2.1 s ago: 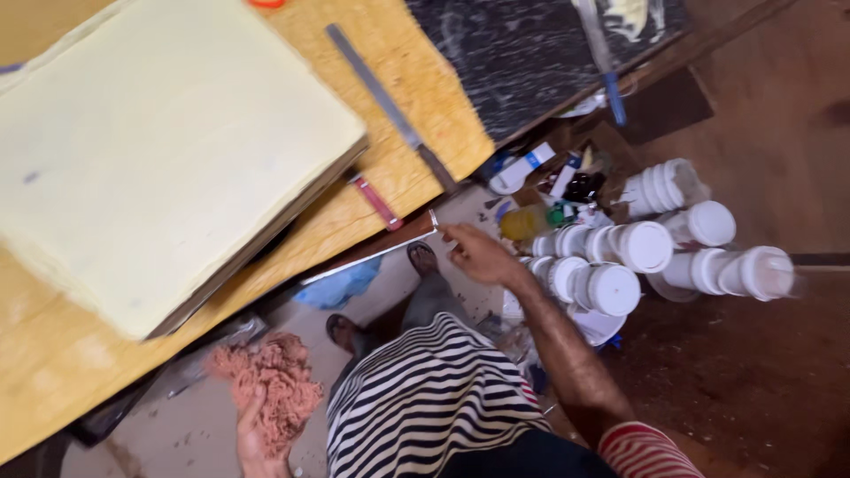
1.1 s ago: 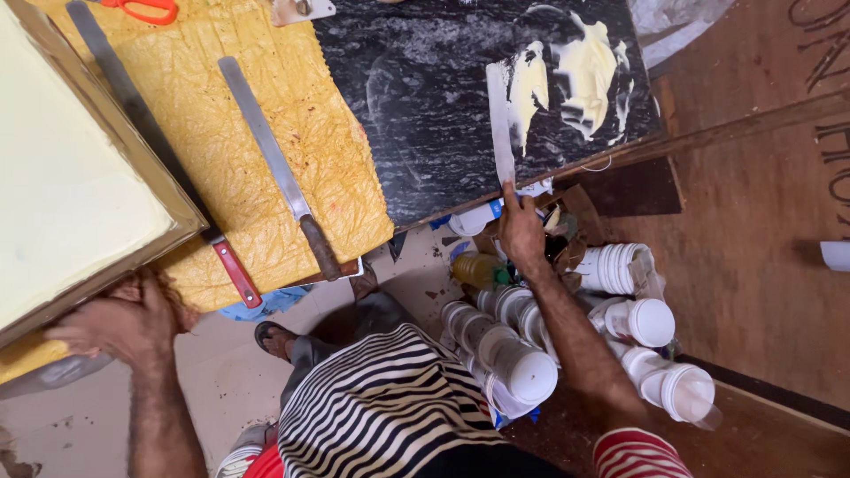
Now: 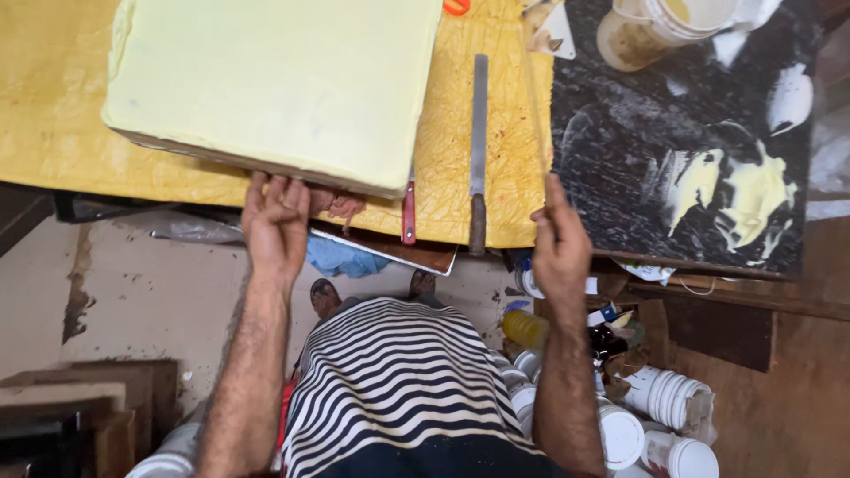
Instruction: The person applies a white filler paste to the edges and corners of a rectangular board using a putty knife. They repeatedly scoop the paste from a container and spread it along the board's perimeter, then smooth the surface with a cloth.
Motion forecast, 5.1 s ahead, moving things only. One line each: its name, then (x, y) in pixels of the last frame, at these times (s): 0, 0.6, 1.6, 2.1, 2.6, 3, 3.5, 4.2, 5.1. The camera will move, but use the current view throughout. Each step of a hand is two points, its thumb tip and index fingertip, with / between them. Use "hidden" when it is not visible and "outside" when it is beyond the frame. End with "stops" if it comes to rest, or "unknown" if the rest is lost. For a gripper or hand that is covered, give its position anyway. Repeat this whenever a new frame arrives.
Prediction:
rectangular cream-coated cake on board: (272, 80) (270, 94) (278, 99) (229, 110) (224, 107) (217, 118) (224, 141) (290, 106) (292, 99)
blue-handled palette knife: (539, 119) (476, 105) (547, 119) (561, 204) (425, 58) (399, 59) (262, 197) (661, 179) (499, 111)
left hand: (293, 212)/(263, 170) (328, 246)/(311, 195) (279, 248)/(261, 199) (259, 261)/(229, 206) (262, 265)/(237, 208) (258, 269)/(229, 210) (267, 268)/(238, 210) (234, 251)/(211, 204) (312, 252)/(306, 196)
right hand: (543, 221)/(559, 181) (499, 188)/(502, 156) (543, 211)/(552, 180) (557, 263)/(570, 228) (455, 146)/(458, 110) (440, 133)/(432, 96) (373, 252)/(344, 228) (633, 246)/(648, 213) (517, 211)/(525, 176)

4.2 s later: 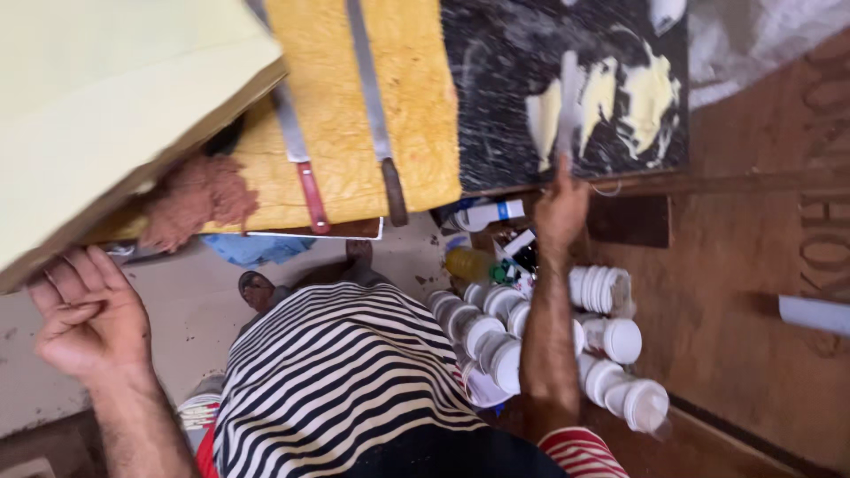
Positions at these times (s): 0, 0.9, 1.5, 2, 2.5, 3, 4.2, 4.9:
rectangular cream-coated cake on board: (106, 100) (85, 98) (72, 146) (73, 125) outside outside (77, 94) (117, 99)
blue-handled palette knife: (567, 117) (385, 71) (244, 138) (194, 134) (336, 27) outside (489, 95) (477, 157)
left hand: (90, 304)/(35, 252) (196, 282)/(169, 215) (177, 296)/(145, 221) (146, 294)/(111, 231) (137, 290)/(86, 225) (111, 311)/(77, 235) (157, 269)/(129, 244) (231, 244)/(148, 217)
right hand: (551, 187)/(560, 152) (427, 184)/(427, 143) (337, 224)/(310, 188) (327, 230)/(298, 198) (393, 134)/(386, 83) (354, 93)/(339, 44) (488, 177)/(489, 165) (492, 220)/(500, 199)

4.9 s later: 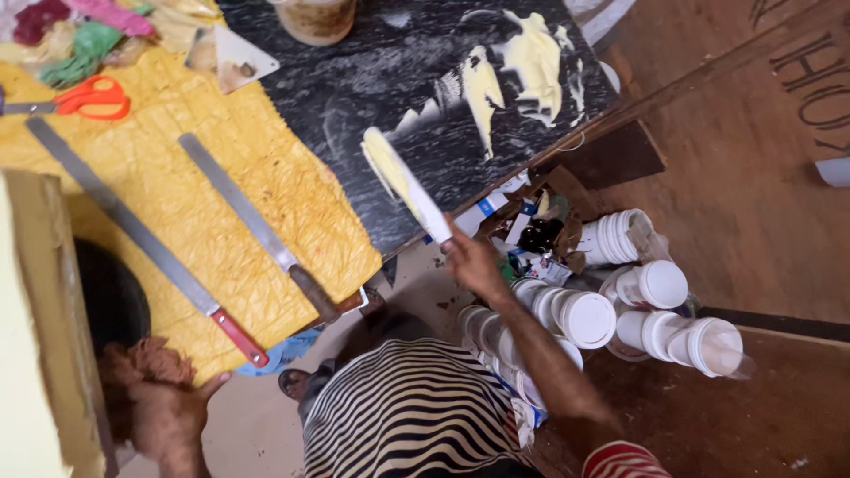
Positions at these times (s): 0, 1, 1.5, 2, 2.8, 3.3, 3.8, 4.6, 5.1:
rectangular cream-coated cake on board: (40, 325) (40, 325) (40, 325) (40, 325) (40, 325) (40, 325) (40, 325) (40, 325) outside
blue-handled palette knife: (412, 190) (512, 98) (458, 136) (490, 136) (486, 88) (438, 215) (518, 125) (438, 155) (368, 170)
left hand: (224, 370)/(143, 380) (208, 377)/(131, 384) (197, 375)/(123, 373) (206, 378)/(134, 388) (239, 372)/(149, 363) (243, 364)/(159, 366) (246, 369)/(177, 382) outside outside/(117, 450)
right hand: (451, 243)/(453, 218) (515, 170)/(526, 146) (480, 206)/(480, 180) (508, 210)/(515, 185) (500, 150)/(508, 126) (492, 257)/(487, 231) (528, 195)/(526, 162) (460, 212)/(455, 211) (395, 247)/(393, 238)

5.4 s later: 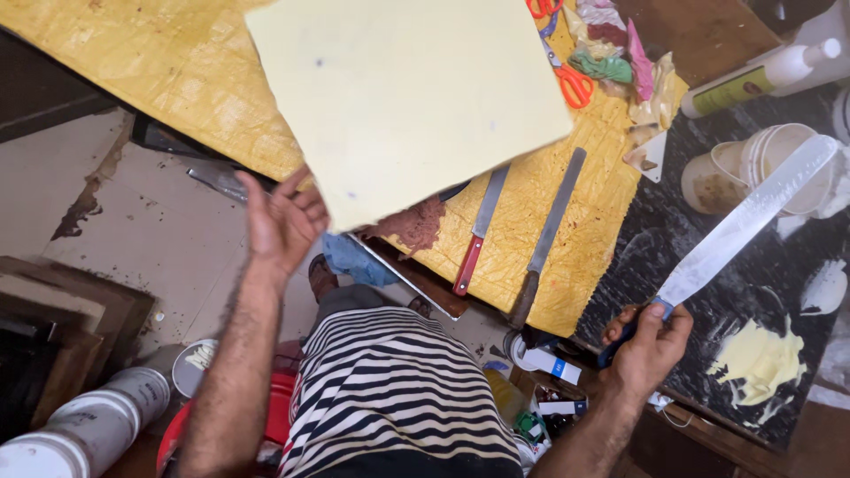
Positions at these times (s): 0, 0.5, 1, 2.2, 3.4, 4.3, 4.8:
rectangular cream-coated cake on board: (405, 93) (414, 97) (401, 93) (401, 101) (382, 86) (392, 94) (379, 91)
blue-handled palette knife: (728, 242) (695, 210) (602, 149) (410, 83) (545, 73) (328, 177) (556, 110)
left hand: (237, 178)/(307, 168) (271, 182)/(336, 167) (250, 166)/(304, 151) (235, 125)/(281, 119) (235, 135)/(267, 120) (240, 131)/(284, 122) (236, 129)/(275, 117)
right hand: (657, 303)/(657, 300) (641, 280)/(644, 268) (581, 188)/(606, 152) (458, 172)/(458, 141) (558, 161)/(565, 129) (412, 245)/(393, 207) (563, 199)/(571, 166)

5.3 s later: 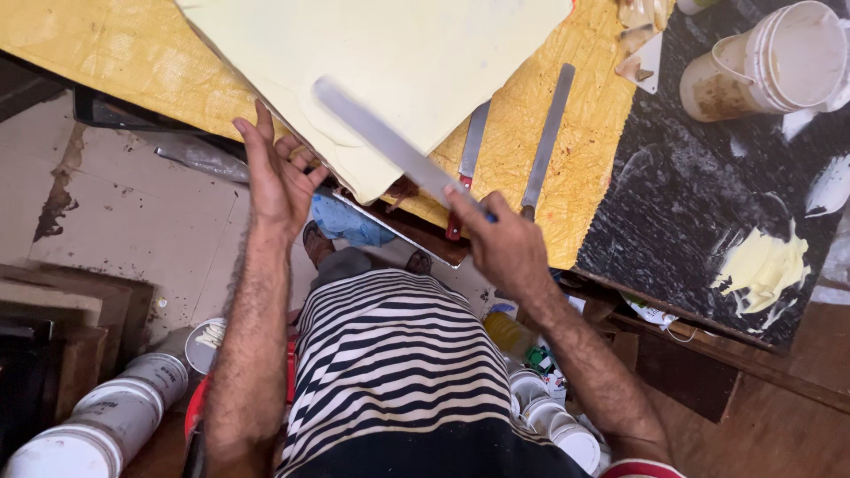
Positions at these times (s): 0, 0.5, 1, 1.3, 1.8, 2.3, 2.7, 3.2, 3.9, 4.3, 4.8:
rectangular cream-coated cake on board: (372, 66) (382, 59) (373, 38) (384, 46) (364, 28) (366, 32) (365, 45) (356, 41) (367, 51) (370, 64) (374, 63)
blue-handled palette knife: (396, 149) (566, 93) (531, 92) (428, 143) (554, 75) (555, 30) (411, 69) (491, 48) (377, 166) (526, 101) (500, 111)
left hand: (237, 126)/(262, 106) (267, 185)/(343, 170) (288, 156)/(351, 154) (307, 159)/(362, 153) (246, 160)/(329, 148) (196, 142)/(288, 125) (207, 155)/(292, 130) (208, 147)/(291, 132) (269, 167)/(323, 150) (244, 194)/(321, 173) (260, 177)/(329, 158)
right hand: (467, 218)/(449, 189) (565, 209)/(572, 155) (539, 180)/(546, 148) (470, 222)/(467, 187) (559, 172)/(568, 138) (569, 124)/(577, 92) (457, 159)/(454, 119) (510, 147)/(512, 109) (440, 227)/(424, 193) (543, 196)/(549, 160) (521, 200)/(524, 164)

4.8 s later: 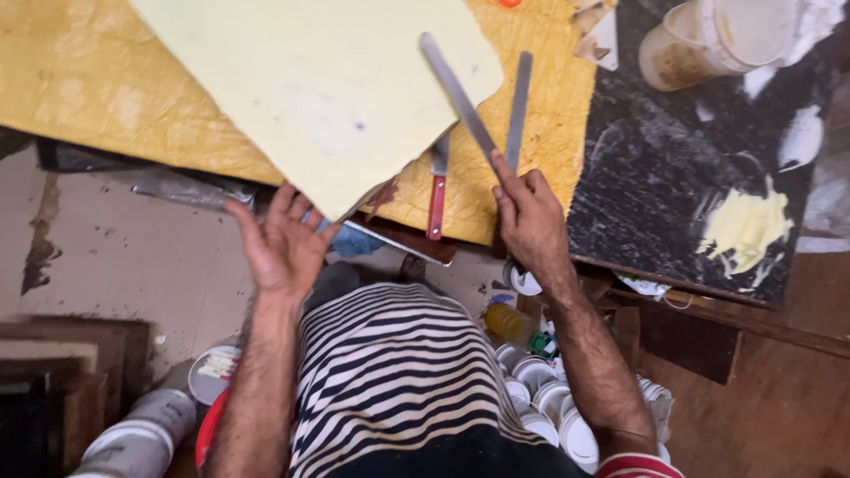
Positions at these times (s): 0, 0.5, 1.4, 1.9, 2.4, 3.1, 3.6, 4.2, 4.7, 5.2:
rectangular cream-coated cake on board: (325, 73) (312, 63) (347, 25) (339, 15) (368, 54) (357, 69) (382, 36) (373, 31) (337, 97) (355, 78)
blue-handled palette knife: (461, 104) (467, 74) (481, 10) (324, 79) (457, 199) (626, 174) (446, 60) (395, 154) (608, 108) (619, 185)
left hand: (225, 207)/(298, 174) (252, 206)/(321, 168) (139, 132)/(211, 86) (130, 126)/(198, 78) (141, 147)/(199, 91) (263, 158)/(359, 135) (159, 161)/(228, 105) (143, 154)/(199, 98) (188, 155)/(203, 125) (267, 154)/(311, 124)
right hand: (496, 190)/(493, 154) (507, 241)/(496, 222) (551, 110)/(535, 73) (447, 83)/(385, 84) (556, 218)/(506, 199) (595, 242)/(609, 218) (546, 146)/(519, 120) (497, 149)/(441, 152) (630, 200)/(633, 171) (597, 245)/(611, 222)

